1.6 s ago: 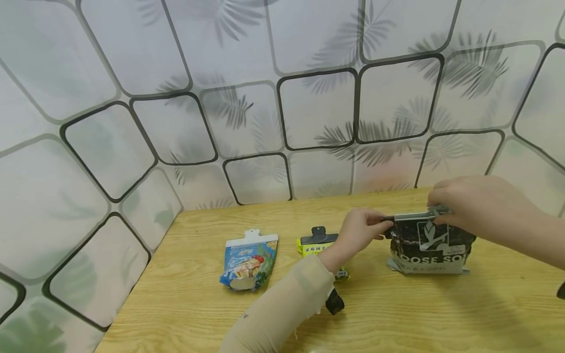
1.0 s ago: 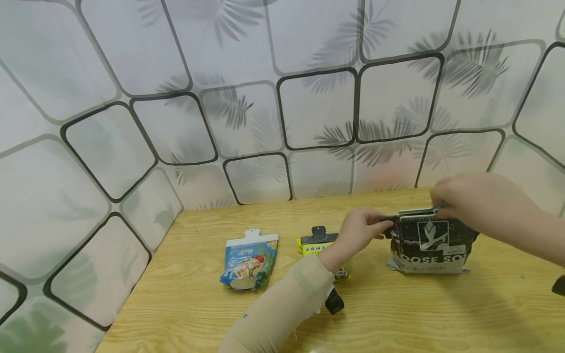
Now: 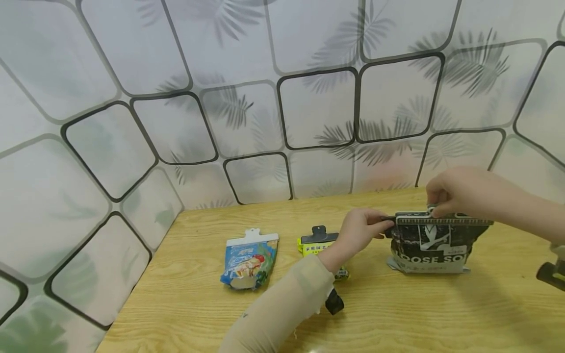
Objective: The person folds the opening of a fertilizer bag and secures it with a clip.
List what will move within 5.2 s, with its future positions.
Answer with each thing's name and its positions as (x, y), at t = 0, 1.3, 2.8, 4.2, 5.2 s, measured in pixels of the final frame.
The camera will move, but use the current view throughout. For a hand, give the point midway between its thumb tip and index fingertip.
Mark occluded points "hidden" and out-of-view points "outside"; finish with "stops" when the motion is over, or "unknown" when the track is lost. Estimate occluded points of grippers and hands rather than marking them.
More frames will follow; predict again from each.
right hand: (430, 213) (428, 216) (423, 217) (449, 220) (465, 226)

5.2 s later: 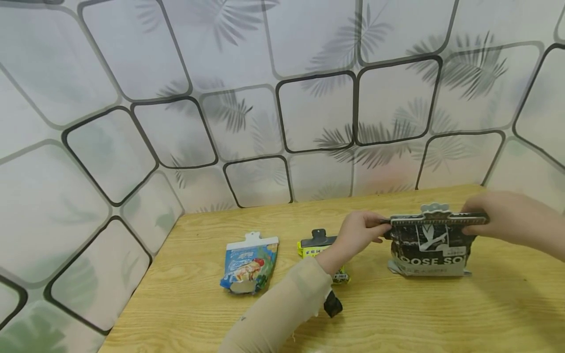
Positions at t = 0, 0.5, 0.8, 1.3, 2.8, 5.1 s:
silver metal bag clip: (436, 216) (436, 216) (435, 216) (436, 216) (432, 210) (410, 217)
left hand: (391, 224) (391, 224) (391, 224) (392, 225) (387, 227) (380, 246)

